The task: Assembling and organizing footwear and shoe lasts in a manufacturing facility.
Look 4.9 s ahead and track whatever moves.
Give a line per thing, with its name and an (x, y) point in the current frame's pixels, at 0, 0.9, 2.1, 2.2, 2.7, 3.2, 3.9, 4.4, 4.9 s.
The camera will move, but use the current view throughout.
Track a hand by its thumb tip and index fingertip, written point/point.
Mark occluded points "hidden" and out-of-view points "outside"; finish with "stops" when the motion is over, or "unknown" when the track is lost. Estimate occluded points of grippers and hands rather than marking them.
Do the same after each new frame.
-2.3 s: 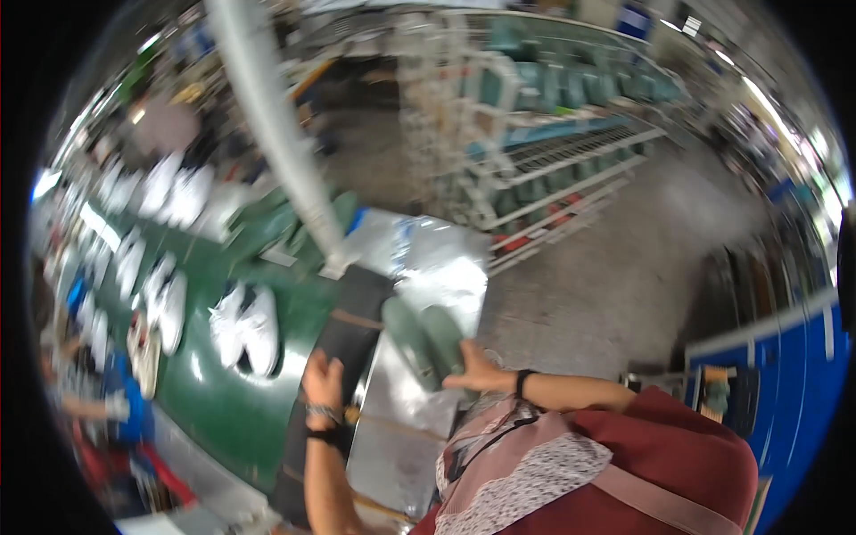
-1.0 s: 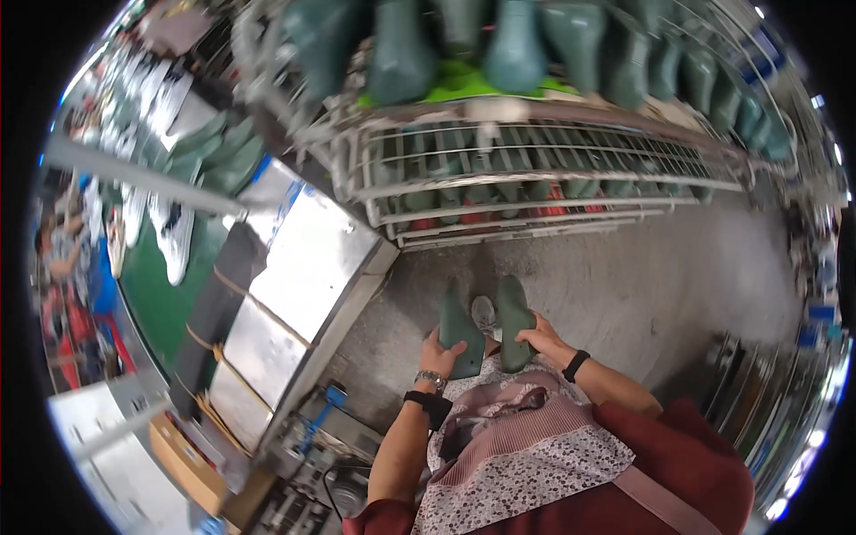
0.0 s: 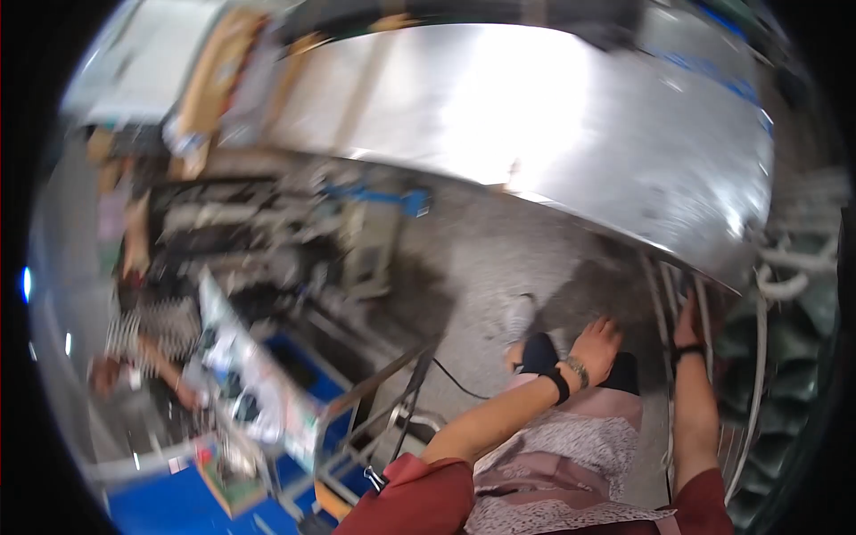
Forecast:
white sneaker with navy collar: hidden (253, 412) (270, 411) (272, 407) (200, 293) (159, 213) (170, 223) (162, 234) (163, 262)
white sneaker with navy collar: hidden (235, 395) (268, 310) (289, 245) (372, 49) stops
teal-green shoe last: hidden (253, 406) (272, 406) (273, 402) (188, 287) hidden hidden hidden hidden
olive-green shoe last: hidden (235, 383) (260, 284) (287, 213) (426, 46) stops
left hand: (609, 355)/(617, 332) (245, 394)/(227, 391) (293, 425)/(266, 395) (292, 423)/(272, 401) (208, 313)/(227, 292) (175, 226)/(192, 190) (217, 231)/(239, 191) (209, 248)/(212, 206) (214, 263)/(229, 221)
right hand: (672, 294)/(685, 286) (251, 326)/(240, 305) (251, 307)/(262, 277) (266, 249)/(288, 215) (205, 214)/(234, 145) (146, 216)/(156, 159) (167, 236)/(147, 188) (164, 251)/(143, 197) (157, 271)/(143, 216)

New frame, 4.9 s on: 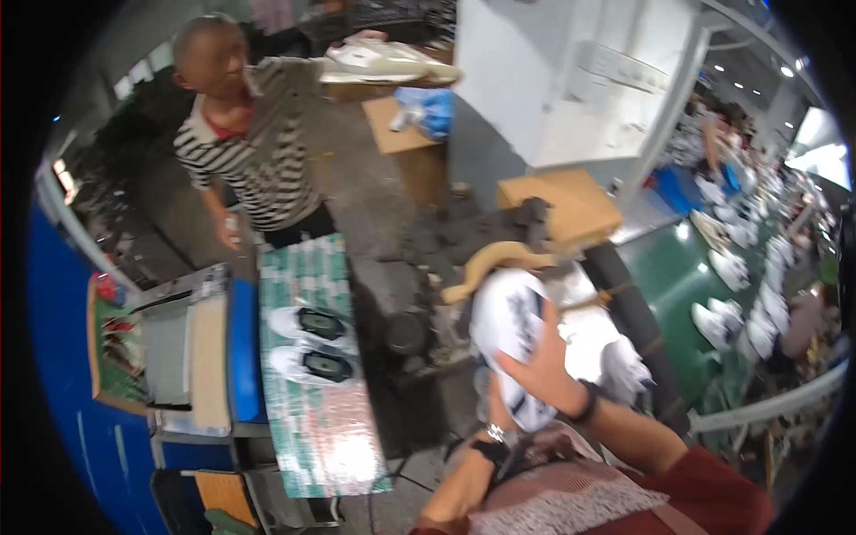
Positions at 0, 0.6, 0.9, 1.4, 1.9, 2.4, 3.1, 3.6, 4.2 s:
white sneaker with navy collar: (514, 345) (424, 468) (338, 448) (359, 453) stops
white sneaker with navy collar: (625, 372) (625, 372) (625, 372) (625, 372) (617, 389) (563, 347) (533, 319) (538, 313) (537, 308)
teal-green shoe last: hidden (527, 322) (631, 331) (662, 436) (660, 439) hidden hidden hidden hidden
left hand: (500, 366)/(525, 351) (416, 490)/(397, 487) (358, 463)/(332, 479) (561, 420)/(565, 383) (619, 409)/(631, 395) (541, 339)/(552, 338) (500, 326)/(514, 322) (524, 324)/(556, 311) (560, 340)/(556, 326)
right hand: (508, 347)/(542, 296) (557, 306)/(512, 316) (638, 357)/(630, 332) (644, 459)/(668, 448) (664, 444)/(679, 435) (570, 326)/(585, 285) (511, 305)/(526, 246) (519, 301)/(539, 246) (522, 296)/(542, 256)

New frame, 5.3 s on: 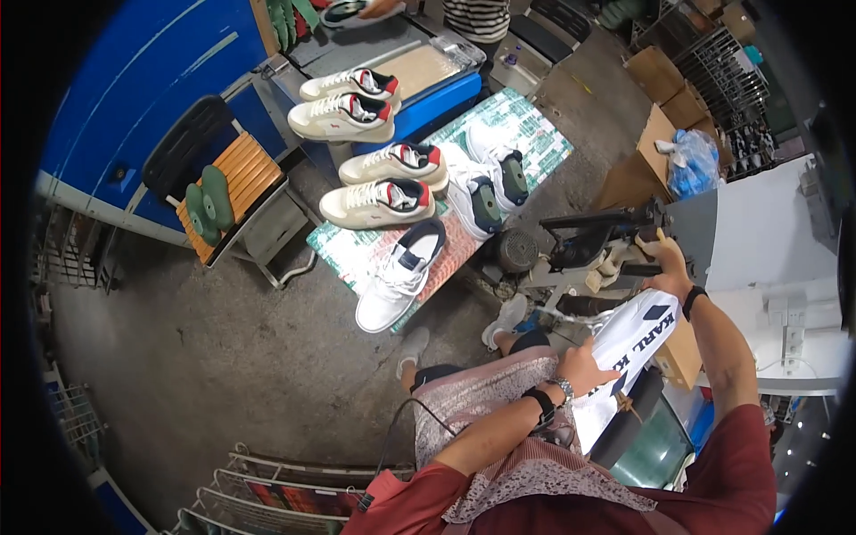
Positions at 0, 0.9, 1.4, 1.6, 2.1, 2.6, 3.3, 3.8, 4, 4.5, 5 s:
white sneaker with navy collar: (400, 277) (400, 277) (400, 277) (400, 277) (400, 277) (400, 277) (400, 277) (400, 277) (403, 277) (526, 401) (604, 501)
white sneaker with navy collar: (631, 340) (519, 403) (465, 366) (537, 378) (575, 423) (571, 426) (530, 398) (315, 303) (325, 286) (547, 355) (629, 493)
olive-green shoe last: hidden (619, 336) (633, 409) (590, 494) (524, 519) (536, 531) (531, 494) stops
left hand: (615, 375)/(589, 339) (474, 415)/(494, 368) (437, 392)/(443, 360) (513, 401)/(527, 371) (546, 436)/(573, 426) (576, 442)/(596, 441) (505, 417)/(522, 407) (312, 310)/(314, 294) (325, 292)/(328, 277) (532, 370)/(547, 369) (630, 506)/(629, 514)
right hand: (648, 284)/(645, 249) (632, 347)/(613, 331) (588, 435)/(630, 427) (554, 500)/(588, 512) (517, 515)/(528, 526) (526, 529)/outside (522, 494)/(538, 499) (463, 348)/(475, 316) (393, 288)/(406, 258) (519, 400)/(524, 401) (611, 509)/(610, 513)

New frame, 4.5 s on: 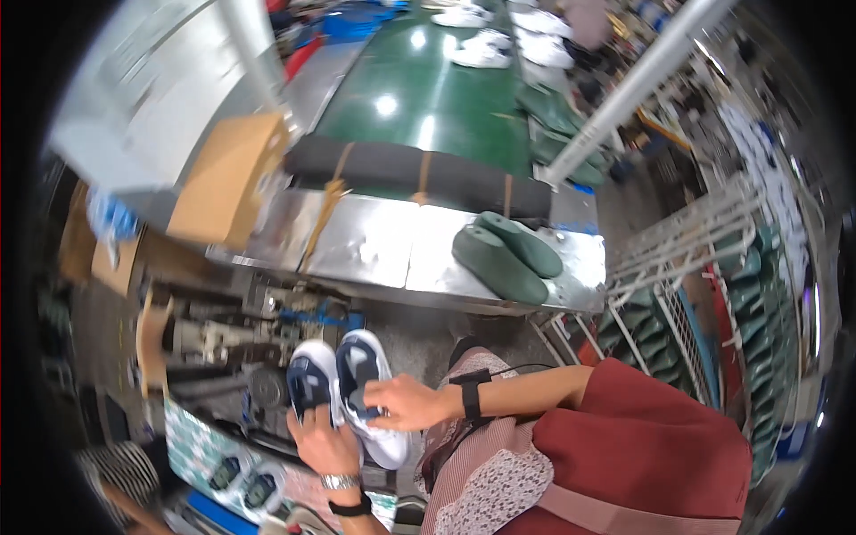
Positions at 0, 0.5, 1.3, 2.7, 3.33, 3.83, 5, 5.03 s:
white sneaker with navy collar: (373, 399) (473, 140) (500, 127) stops
white sneaker with navy collar: (318, 399) (452, 103) (498, 100) stops
teal-green shoe last: (522, 245) (522, 245) (524, 239) (684, 390) (625, 431) (625, 418) (740, 444) (749, 441)
olive-green shoe last: (498, 265) (498, 265) (498, 265) (670, 397) (626, 449) hidden hidden hidden
left hand: (339, 425)/(327, 411) (463, 110)/(476, 102) (481, 246)/(476, 242) (629, 404)/(618, 400) (596, 440)/(577, 438) (600, 430)/(580, 414) (663, 461)/(675, 424) (669, 458)/(685, 419)
right hand: (373, 424)/(373, 407) (476, 136)/(482, 131) (485, 300)/(522, 295) (651, 439)/(655, 416) (625, 459)/(609, 457) (626, 400)/(621, 401) (725, 448)/(739, 422) (733, 447)/(753, 421)

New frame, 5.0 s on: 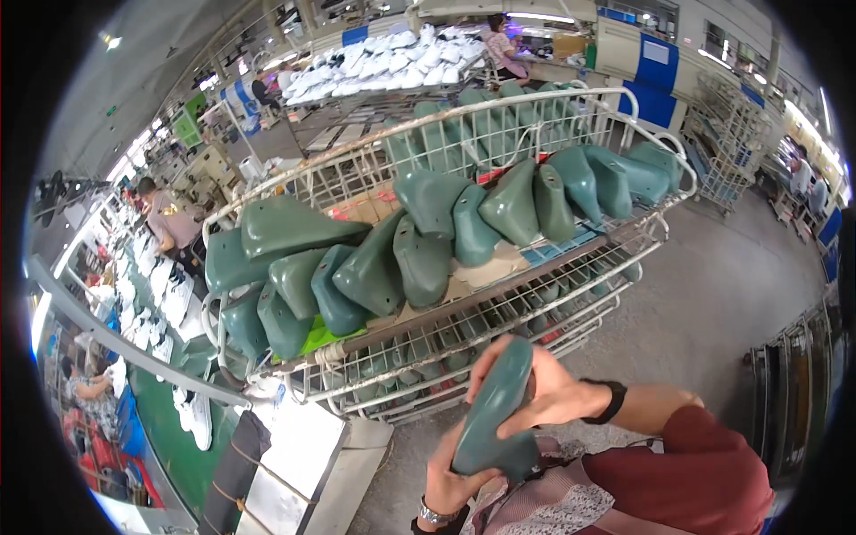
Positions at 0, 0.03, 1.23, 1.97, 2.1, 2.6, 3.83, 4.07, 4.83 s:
teal-green shoe last: (496, 412) (494, 403) (410, 34) (407, 35) (403, 37) (416, 51) (567, 417) (561, 410) hidden
left hand: (498, 470)/(464, 427) (497, 464)/(460, 418) (441, 437)/(429, 438) (439, 432)/(428, 434) (438, 432)/(428, 434) (447, 455)/(437, 457) outside outside/(511, 534) (570, 530)/outside
right hand: (496, 430)/(478, 369) (492, 428)/(476, 355) outside outside outside outside (543, 390)/(537, 410) (550, 383)/(545, 395) (526, 349)/(526, 339)

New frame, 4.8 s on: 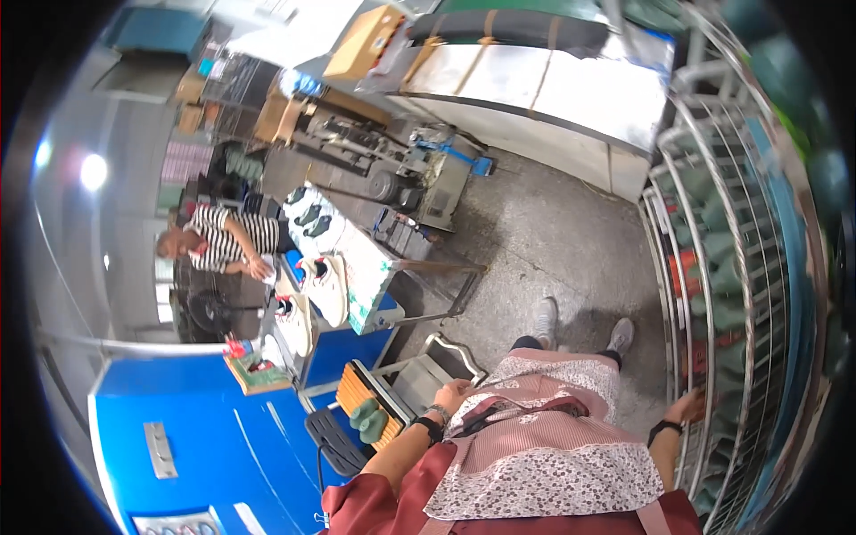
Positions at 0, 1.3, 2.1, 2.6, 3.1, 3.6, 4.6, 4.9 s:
pair of cream sneakers with red trim: hidden (339, 292) outside outside outside outside stops
pair of cream sneakers with red trim: (293, 325) (295, 307) (358, 52) outside outside stops
white sneaker with green last inside: hidden (317, 227) (317, 227) (317, 227) (317, 227) (317, 227) (355, 186) (443, 85)
white sneaker with green last inside: hidden (326, 240) (326, 240) (326, 240) (326, 240) (327, 241) (343, 259) (358, 243)
left hand: (476, 394)/(467, 385) (304, 330)/(305, 334) (348, 80)/(352, 83) outside/(433, 1) (429, 147)/(427, 154) (337, 256)/(316, 250) (355, 259)/(342, 273) (360, 238)/(358, 263)
right hand: (694, 391)/(703, 392) (349, 285)/(348, 280) outside (590, 15)/(589, 10) outside (366, 166)/(360, 165) (376, 171)/(384, 163) (469, 78)/(487, 66)

